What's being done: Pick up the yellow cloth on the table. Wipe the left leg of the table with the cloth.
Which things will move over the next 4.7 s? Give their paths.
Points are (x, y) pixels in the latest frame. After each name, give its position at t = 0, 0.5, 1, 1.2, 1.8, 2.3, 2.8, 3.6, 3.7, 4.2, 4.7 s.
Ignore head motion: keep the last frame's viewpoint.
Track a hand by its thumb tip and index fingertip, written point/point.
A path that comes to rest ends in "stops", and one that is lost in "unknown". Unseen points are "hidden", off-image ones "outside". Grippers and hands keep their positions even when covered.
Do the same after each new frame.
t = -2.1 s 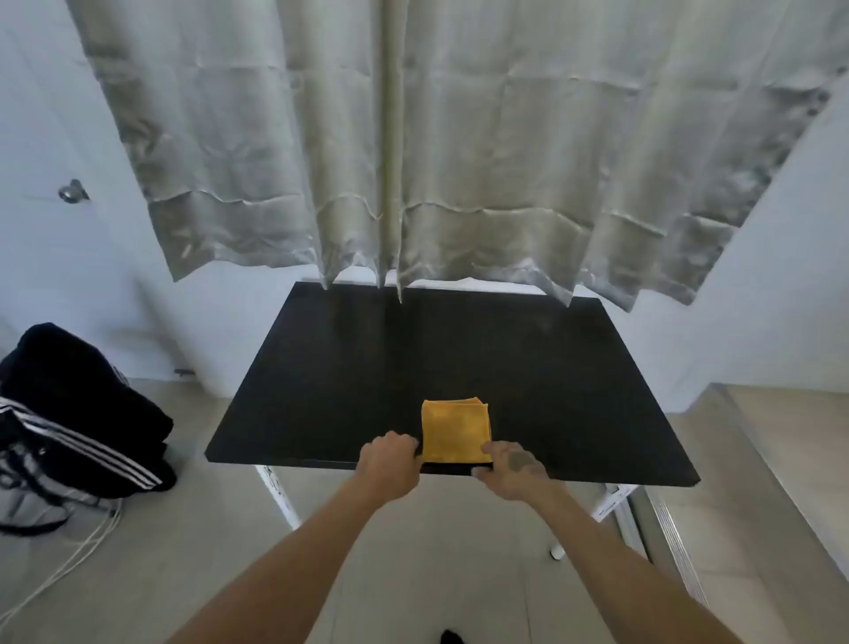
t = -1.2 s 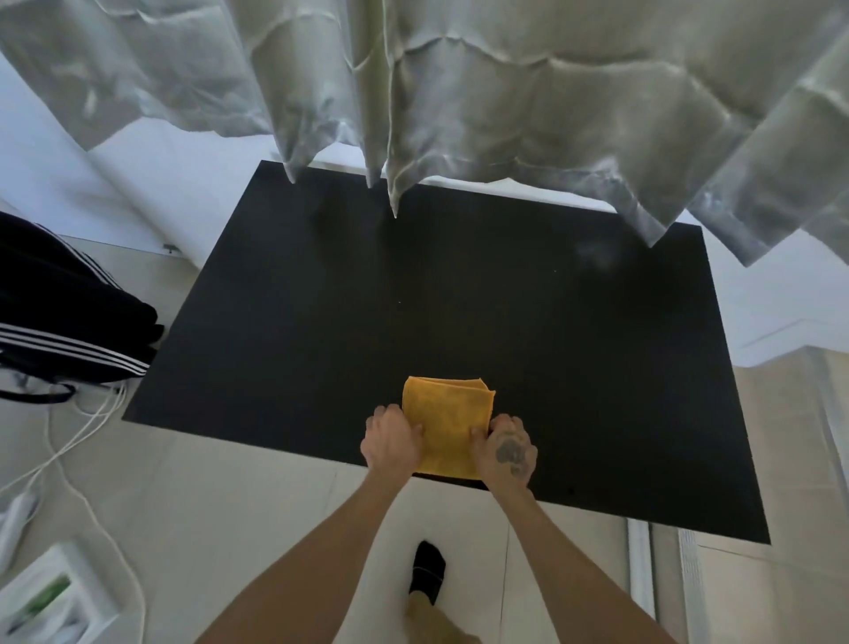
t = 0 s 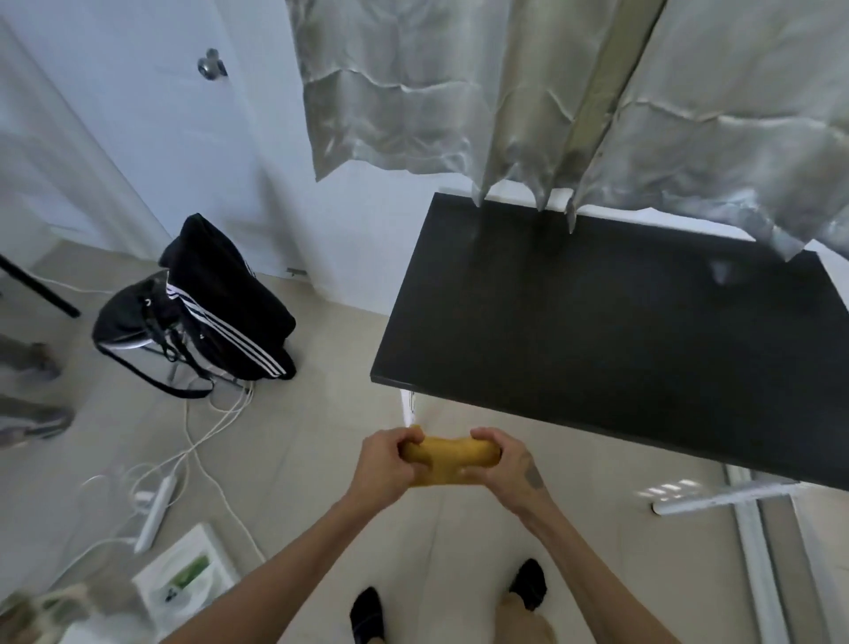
yellow cloth: (450, 458) (407, 472) (416, 468) (428, 453) (412, 416) (414, 417) (412, 410) (409, 408) (412, 404) (415, 390) (415, 413)
left hand: (426, 470)/(425, 442) (378, 476)/(387, 463) (392, 448)/(389, 445) (382, 414)/(387, 409) (394, 397)/(401, 382) (399, 393)/(400, 383) (400, 390)/(402, 381) (399, 390)/(403, 383) (400, 391)/(403, 384) (400, 392)/(403, 388) (403, 393)/(403, 394)
right hand: (459, 473)/(471, 435) (424, 480)/(437, 470) (423, 465)/(420, 460) (438, 457)/(436, 446) (408, 409)/(416, 392) (415, 415)/(416, 393) (414, 402)/(415, 384) (405, 404)/(419, 389) (408, 399)/(419, 386) (403, 388)/(423, 376) (416, 402)/(412, 388)

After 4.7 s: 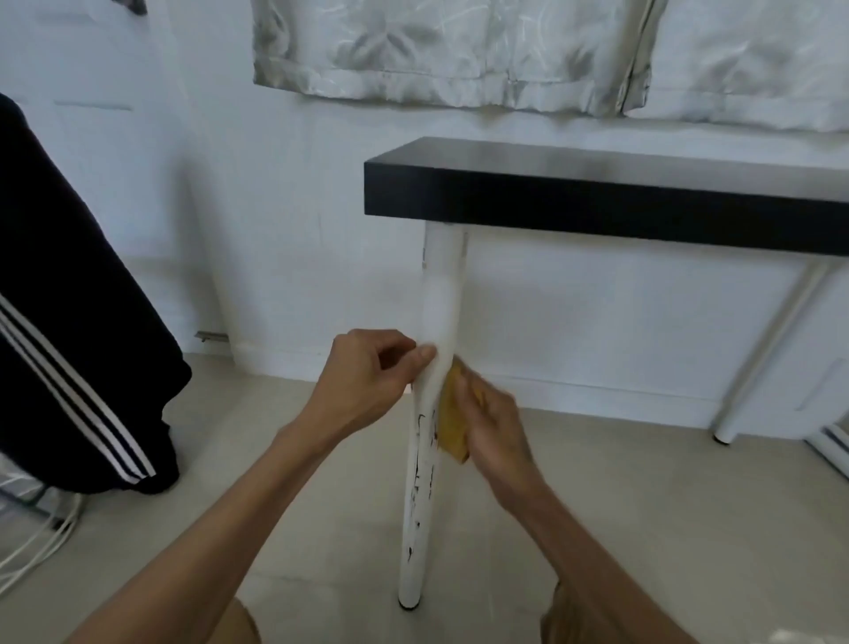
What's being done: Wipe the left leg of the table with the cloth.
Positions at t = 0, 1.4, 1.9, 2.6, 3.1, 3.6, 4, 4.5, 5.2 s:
yellow cloth: (452, 414) (426, 491) (421, 525) (439, 403) (446, 458) (379, 430) (413, 361) (431, 422) (427, 450)
left hand: (427, 346)/(423, 361) (424, 350)/(435, 338) (426, 351)/(424, 353) (424, 348)/(419, 362) (419, 360)/(428, 355) (359, 394)/(364, 399) (397, 314)/(437, 341) (406, 397)/(432, 398) (401, 425)/(429, 438)
right hand: (458, 374)/(441, 351) (433, 473)/(428, 444) (428, 508)/(431, 478) (438, 400)/(447, 361) (445, 451)/(443, 411) (455, 389)/(449, 361) (440, 333)/(436, 321) (438, 336)/(441, 326) (424, 382)/(430, 372)

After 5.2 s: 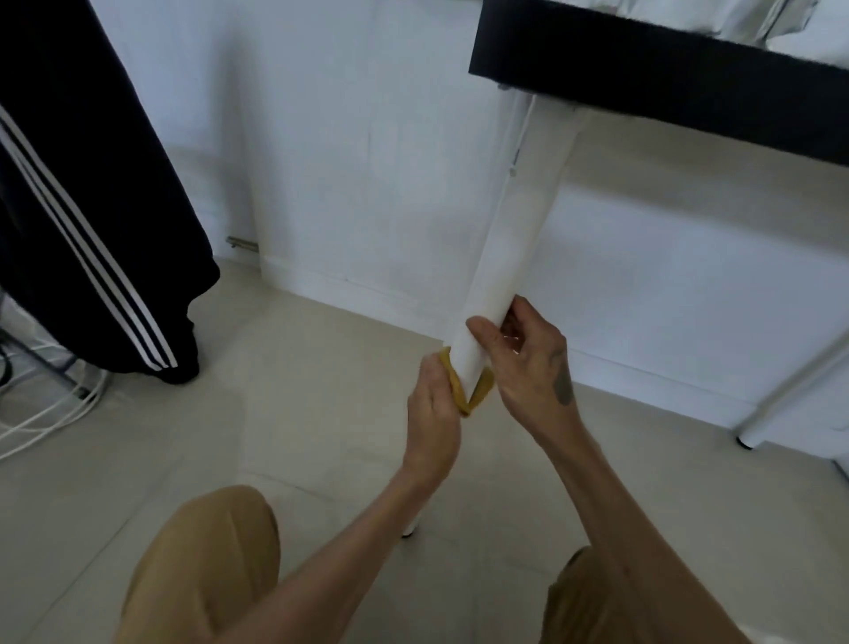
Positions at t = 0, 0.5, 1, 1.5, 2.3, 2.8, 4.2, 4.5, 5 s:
yellow cloth: (460, 390) (435, 403) (412, 485) (438, 450) (407, 506) (420, 498) (423, 511) (468, 529) (428, 462)
left hand: (437, 360)/(463, 379) (423, 376)/(444, 395) (399, 468)/(420, 480) (422, 427)/(436, 422) (395, 493)/(409, 492) (403, 486)/(412, 475) (410, 490)/(432, 491) (404, 455)/(404, 435) (437, 406)/(446, 395)
right hand: (474, 318)/(481, 307) (462, 351)/(469, 337) (453, 369)/(462, 351) (454, 371)/(463, 352) (443, 395)/(453, 371) (443, 393)/(452, 366) (446, 480)/(437, 497) (469, 518)/(463, 511) (421, 451)/(452, 429)

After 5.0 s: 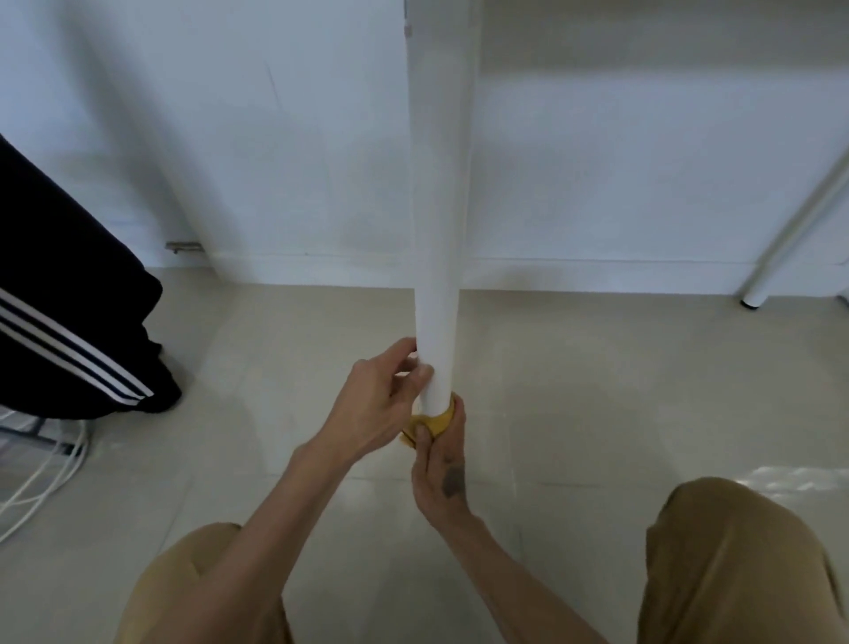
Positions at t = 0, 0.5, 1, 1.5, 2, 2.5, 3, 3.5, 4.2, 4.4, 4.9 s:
yellow cloth: (431, 422) (430, 488) (439, 398) (441, 325) (434, 307) (441, 245) (428, 144) (423, 58) (443, 257) (437, 284) (434, 336)
left hand: (422, 363)/(430, 349) (424, 370)/(432, 348) (421, 369)/(437, 356) (410, 325)/(428, 342) (414, 333)/(430, 343) (402, 196)/(409, 101) (419, 212)/(430, 170) (428, 233)/(415, 199) (454, 111)/(420, 65) (490, 122)/(453, 82) (490, 115)/(427, 149)
right hand: (421, 413)/(448, 381) (430, 490)/(436, 458) (443, 396)/(451, 359) (449, 308)/(450, 264) (453, 279)/(437, 248) (452, 193)/(444, 144) (461, 33)/(420, 145) outside/(429, 30) (384, 240)/(404, 235) (399, 264)/(393, 265) (398, 328)/(423, 308)

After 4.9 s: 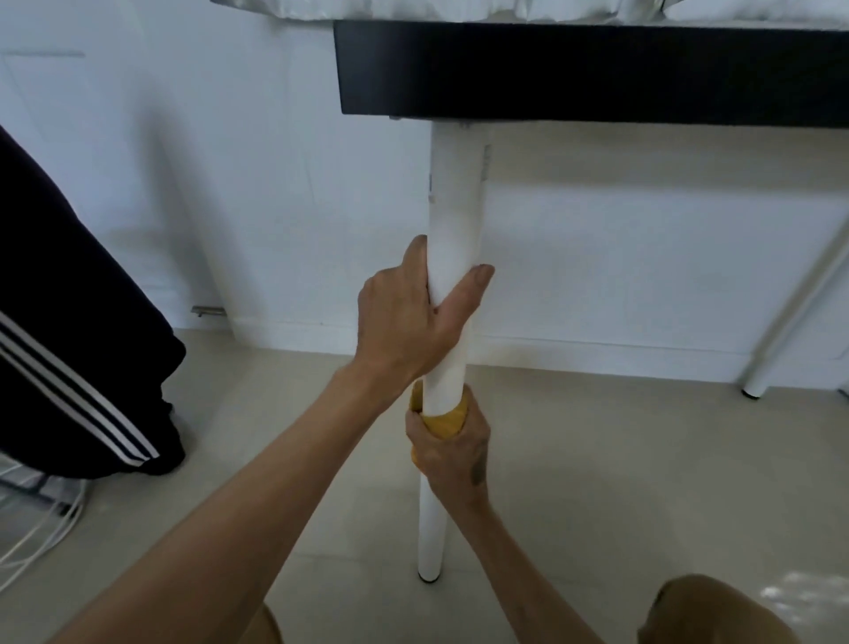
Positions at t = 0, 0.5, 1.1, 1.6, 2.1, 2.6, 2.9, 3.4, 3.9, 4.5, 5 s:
yellow cloth: (439, 420) (439, 427) (427, 522) (435, 489) (428, 531) (438, 524) (441, 558) (429, 550) (432, 572) (436, 531) (451, 492)
left hand: (491, 254)/(441, 266) (470, 288)/(427, 282) (454, 388)/(427, 375) (452, 391)/(429, 380) (437, 424)/(434, 414) (435, 426)/(433, 417) (437, 437)/(435, 424) (435, 439)/(436, 426) (436, 441)/(434, 431) (434, 440)/(435, 431) (431, 436)/(431, 430)
right hand: (406, 410)/(430, 393) (409, 417)/(427, 383) (411, 530)/(417, 511) (401, 477)/(429, 466) (425, 507)/(434, 509) (457, 486)/(428, 501) (448, 514)/(434, 530) (416, 537)/(429, 533) (411, 565)/(433, 546) (458, 500)/(434, 502) (468, 465)/(445, 472)

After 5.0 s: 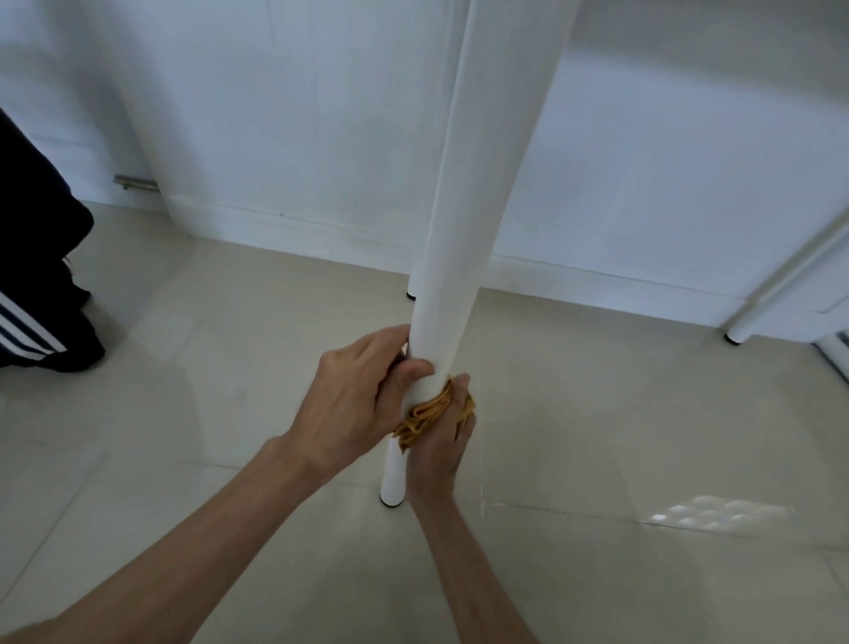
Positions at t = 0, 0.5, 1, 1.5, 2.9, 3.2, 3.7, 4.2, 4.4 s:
yellow cloth: (430, 416) (433, 393) (493, 133) outside (418, 382) (411, 395) (421, 329) (403, 446) (429, 475)
left hand: (421, 343)/(418, 338) (411, 345)/(418, 305) (443, 242)/(421, 264) (433, 244)/(400, 269) (547, 24)/(498, 29) outside/(494, 9) outside/(467, 42) outside/(463, 52) outside/(456, 57)
right hand: (453, 385)/(424, 392) (465, 343)/(420, 366) outside/(456, 151) outside (393, 363)/(420, 349) (386, 381)/(418, 363) (403, 310)/(436, 284) (375, 449)/(402, 432) (410, 472)/(415, 471)

